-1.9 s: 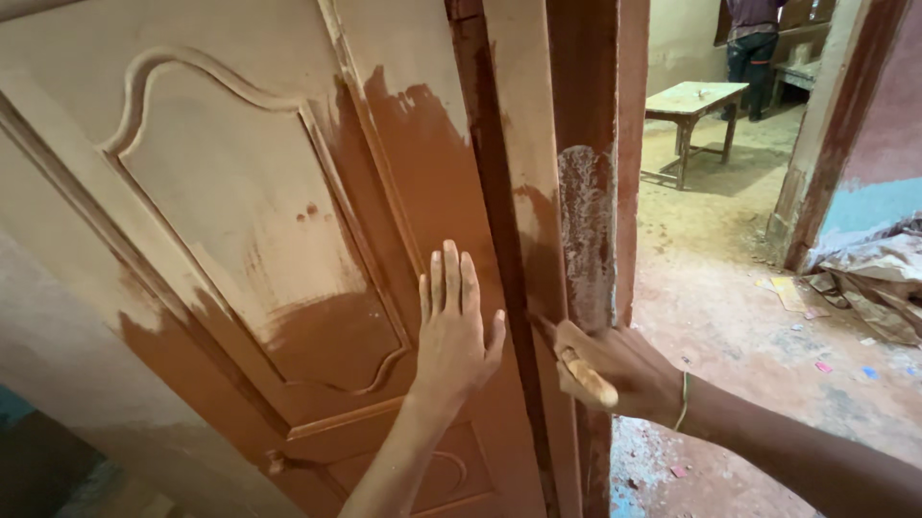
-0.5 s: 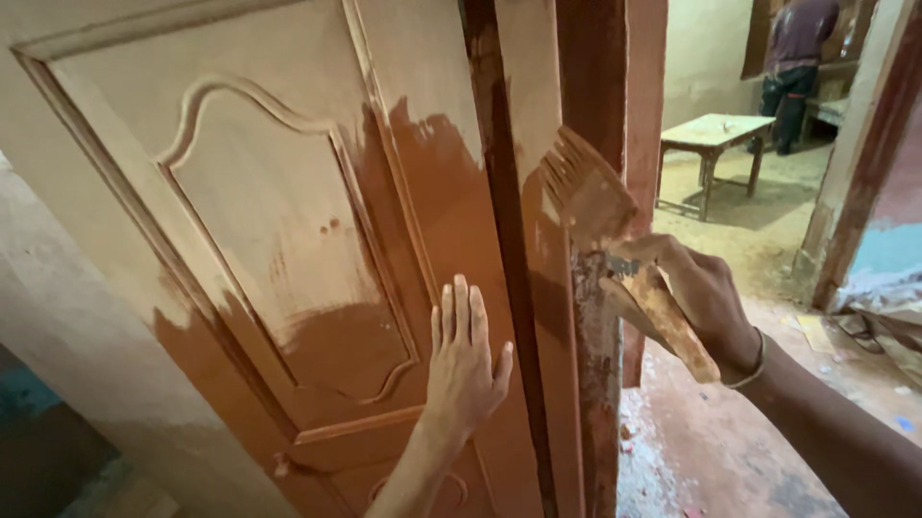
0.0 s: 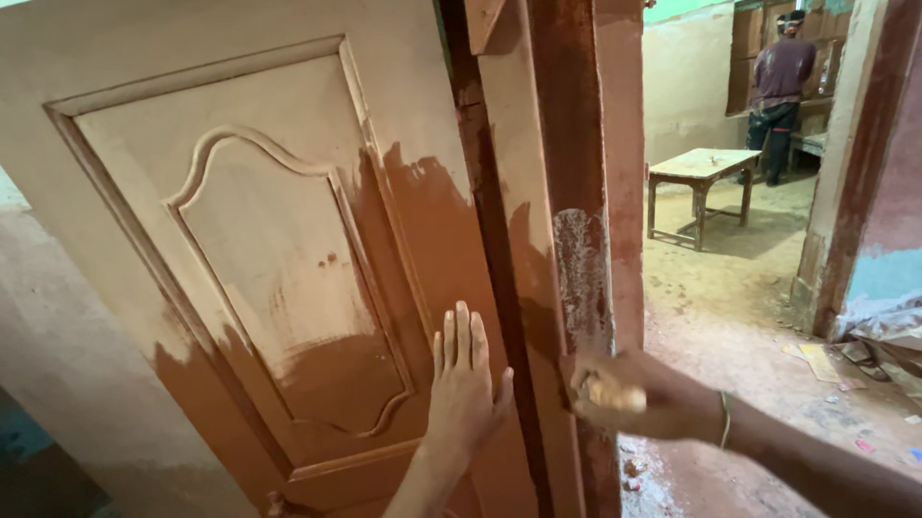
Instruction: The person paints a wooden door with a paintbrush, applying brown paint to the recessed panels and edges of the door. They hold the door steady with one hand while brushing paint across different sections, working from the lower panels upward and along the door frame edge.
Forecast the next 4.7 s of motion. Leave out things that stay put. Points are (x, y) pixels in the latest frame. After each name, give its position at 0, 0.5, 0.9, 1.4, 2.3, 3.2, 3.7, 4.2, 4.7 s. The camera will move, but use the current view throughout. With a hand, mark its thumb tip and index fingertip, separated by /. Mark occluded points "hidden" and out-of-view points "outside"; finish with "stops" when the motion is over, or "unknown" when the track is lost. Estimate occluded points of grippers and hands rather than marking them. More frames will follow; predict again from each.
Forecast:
wooden-handled paintbrush: (588, 383) (599, 249) (588, 304) (576, 314) (610, 327) (638, 340) (618, 168) (623, 255) (594, 253)
left hand: (506, 369)/(470, 316) (522, 357)/(488, 301) (521, 346)/(486, 293) (515, 347)/(477, 294) (522, 342)/(479, 293) (533, 309)/(489, 266) (532, 329)/(482, 292) (532, 321)/(485, 283) (530, 317)/(481, 276)
right hand: (583, 406)/(573, 386) (599, 249)/(606, 242) (586, 318)/(593, 320) (600, 319)/(591, 309) (619, 339)/(615, 335) (656, 351)/(640, 343) (620, 193)/(617, 173) (642, 263)/(619, 262) (606, 269)/(591, 268)

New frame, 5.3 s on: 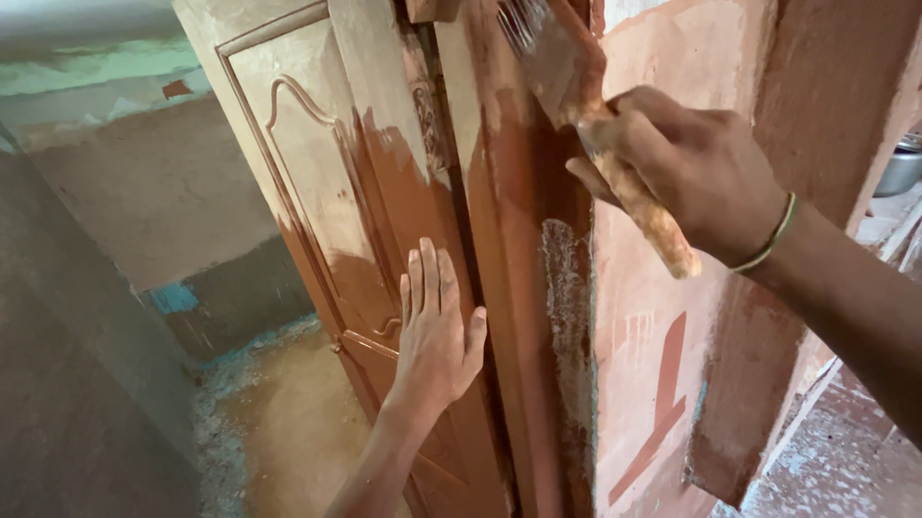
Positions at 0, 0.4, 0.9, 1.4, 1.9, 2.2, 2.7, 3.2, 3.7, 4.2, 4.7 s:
wooden-handled paintbrush: (591, 132) (587, 354) (539, 223) (536, 196) (573, 160) (548, 268) (531, 152) (493, 363) (445, 197) (516, 221) (437, 146)
left hand: (477, 307)/(437, 250) (473, 311)/(434, 254) (437, 295)/(406, 236) (441, 292)/(422, 232) (448, 297)/(429, 236) (438, 296)/(417, 234) (426, 302)/(402, 241) (418, 316)/(391, 257) (374, 282)/(352, 229) (397, 280)/(378, 228) (385, 281)/(365, 228)
right hand: (580, 166)/(598, 137) (579, 384)/(592, 362) (553, 242)/(549, 220) (551, 201)/(559, 216) (571, 190)/(592, 167) (563, 282)/(561, 273) (544, 187)/(507, 175) (498, 392)/(492, 372) (435, 223)/(447, 196) (550, 235)/(549, 220) (435, 164)/(433, 140)

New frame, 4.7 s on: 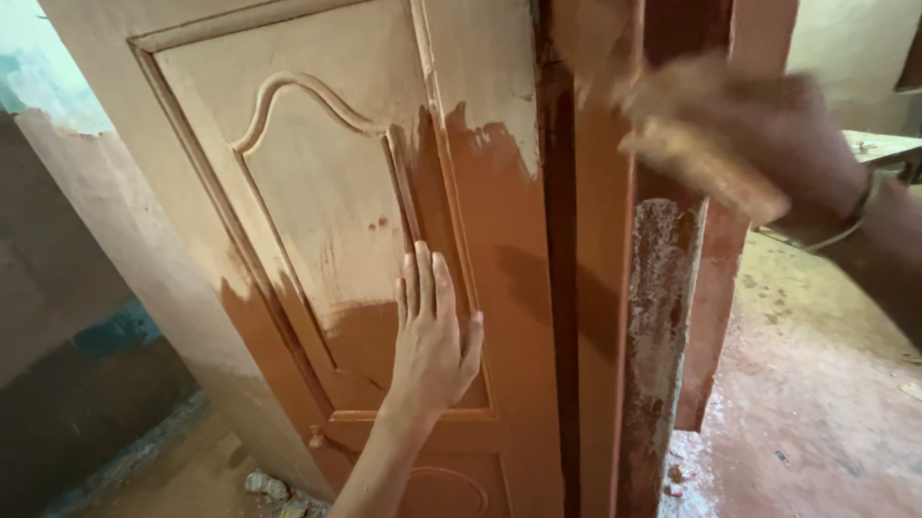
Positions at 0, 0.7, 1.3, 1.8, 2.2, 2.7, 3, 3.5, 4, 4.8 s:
wooden-handled paintbrush: (641, 122) (572, 201) (551, 336) (564, 168) (562, 215) (564, 287) (606, 160) (540, 320) (541, 372) (507, 399)
left hand: (473, 311)/(432, 255) (452, 319)/(413, 262) (445, 321)/(406, 263) (426, 340)/(391, 282) (438, 350)/(404, 290) (435, 346)/(396, 283) (441, 349)/(400, 289) (447, 360)/(408, 297) (453, 399)/(413, 336) (327, 392)/(297, 340)
right hand: (640, 142)/(625, 119) (577, 207)/(533, 203) (577, 374)/(541, 365) (620, 180)/(560, 163) (563, 255)/(544, 233) (580, 315)/(563, 296) (598, 200)/(598, 184) (559, 353)/(525, 329) (573, 406)/(539, 397) (490, 412)/(500, 404)

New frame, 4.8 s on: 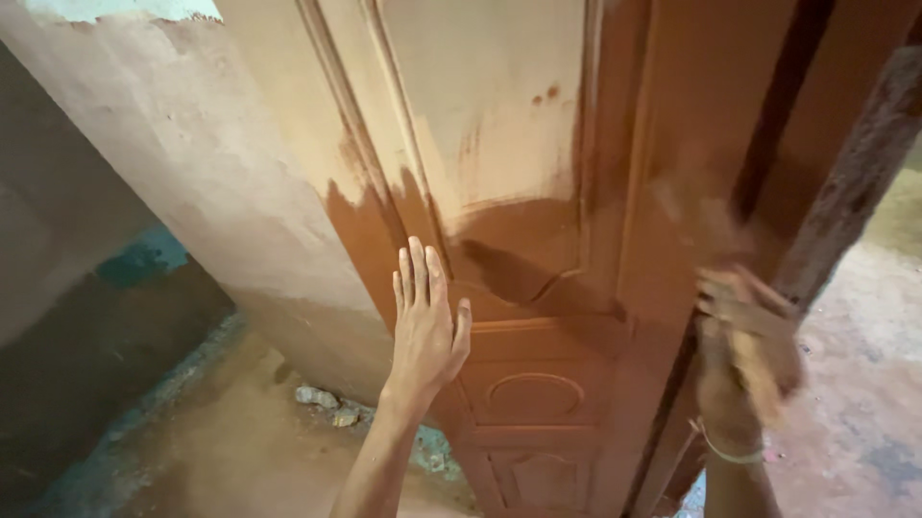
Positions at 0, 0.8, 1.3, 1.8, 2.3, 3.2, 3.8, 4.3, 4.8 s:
wooden-handled paintbrush: (728, 295) (581, 296) (652, 332) (461, 287) (584, 278) (507, 292) (629, 293) (576, 290) (490, 332)
left hand: (462, 302)/(425, 246) (396, 297)/(354, 249) (455, 302)/(417, 250) (404, 287)/(369, 222) (423, 259)/(400, 206) (403, 260)/(383, 203) (400, 255)/(379, 201) (397, 255)/(379, 202) (404, 258)/(383, 206)
right hand: (703, 311)/(716, 302) (567, 306)/(572, 299) (721, 421)/(677, 340) (460, 314)/(470, 288) (562, 301)/(571, 295) (493, 310)/(497, 301) (593, 315)/(604, 309) (563, 316)/(571, 306) (487, 362)/(492, 353)

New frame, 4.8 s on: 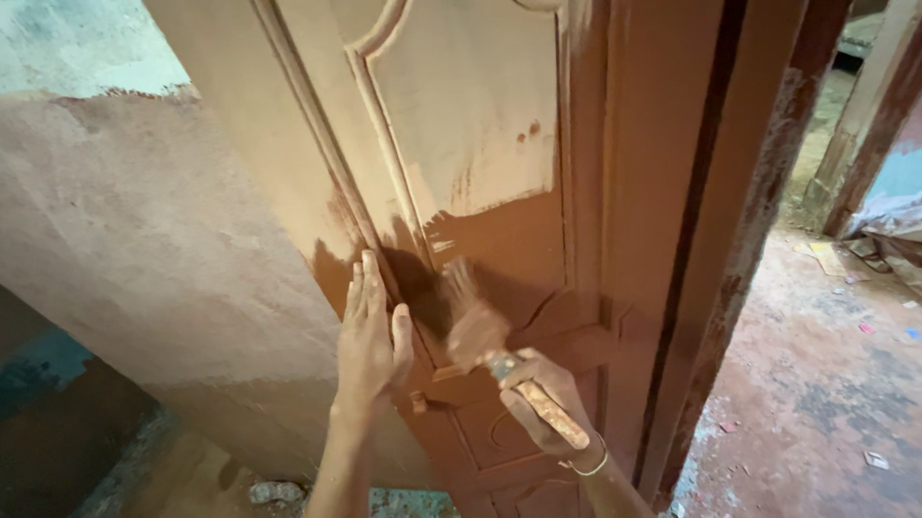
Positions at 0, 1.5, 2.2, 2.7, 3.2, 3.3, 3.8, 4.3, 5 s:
wooden-handled paintbrush: (500, 363) (517, 285) (504, 283) (464, 374) (502, 356) (500, 340) (379, 319) (347, 332) (357, 364)
left hand: (400, 306)/(370, 258) (387, 342)/(345, 296) (395, 357)/(352, 312) (487, 400)/(476, 368) (501, 410)/(481, 359) (495, 388)/(497, 347) (400, 369)/(388, 324) (378, 338)/(362, 328) (387, 363)/(382, 347)
right hand: (504, 394)/(509, 384) (515, 317)/(496, 289) (508, 323)/(492, 298) (487, 419)/(464, 371) (565, 255)/(546, 198) (561, 264)/(548, 206) (540, 273)/(543, 201) stops

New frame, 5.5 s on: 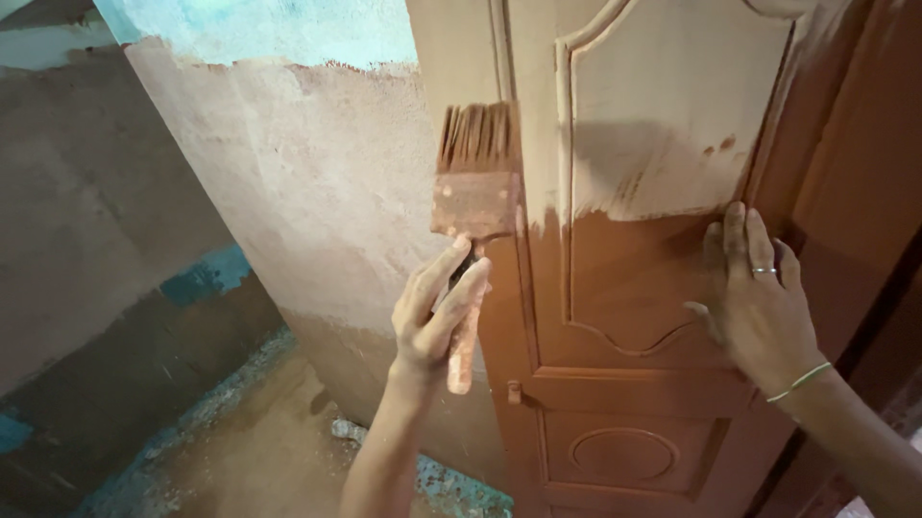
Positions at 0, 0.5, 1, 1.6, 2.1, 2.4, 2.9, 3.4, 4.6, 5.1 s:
wooden-handled paintbrush: (470, 252) (582, 345) (670, 263) (714, 318) (604, 287) (642, 287) (659, 290) (775, 303) (620, 303) (626, 304)
left hand: (481, 284)/(480, 264) (586, 367)/(602, 341) (669, 297)/(675, 284) (731, 348)/(743, 325) (616, 288)/(608, 281) (681, 287)/(682, 274) (681, 299)/(682, 287) (796, 324)/(804, 311) (631, 298)/(613, 278) (656, 286)/(631, 298)
right hand: (689, 303)/(717, 227) (690, 310)/(718, 227) (771, 296)/(812, 210) (759, 297)/(790, 216) stops

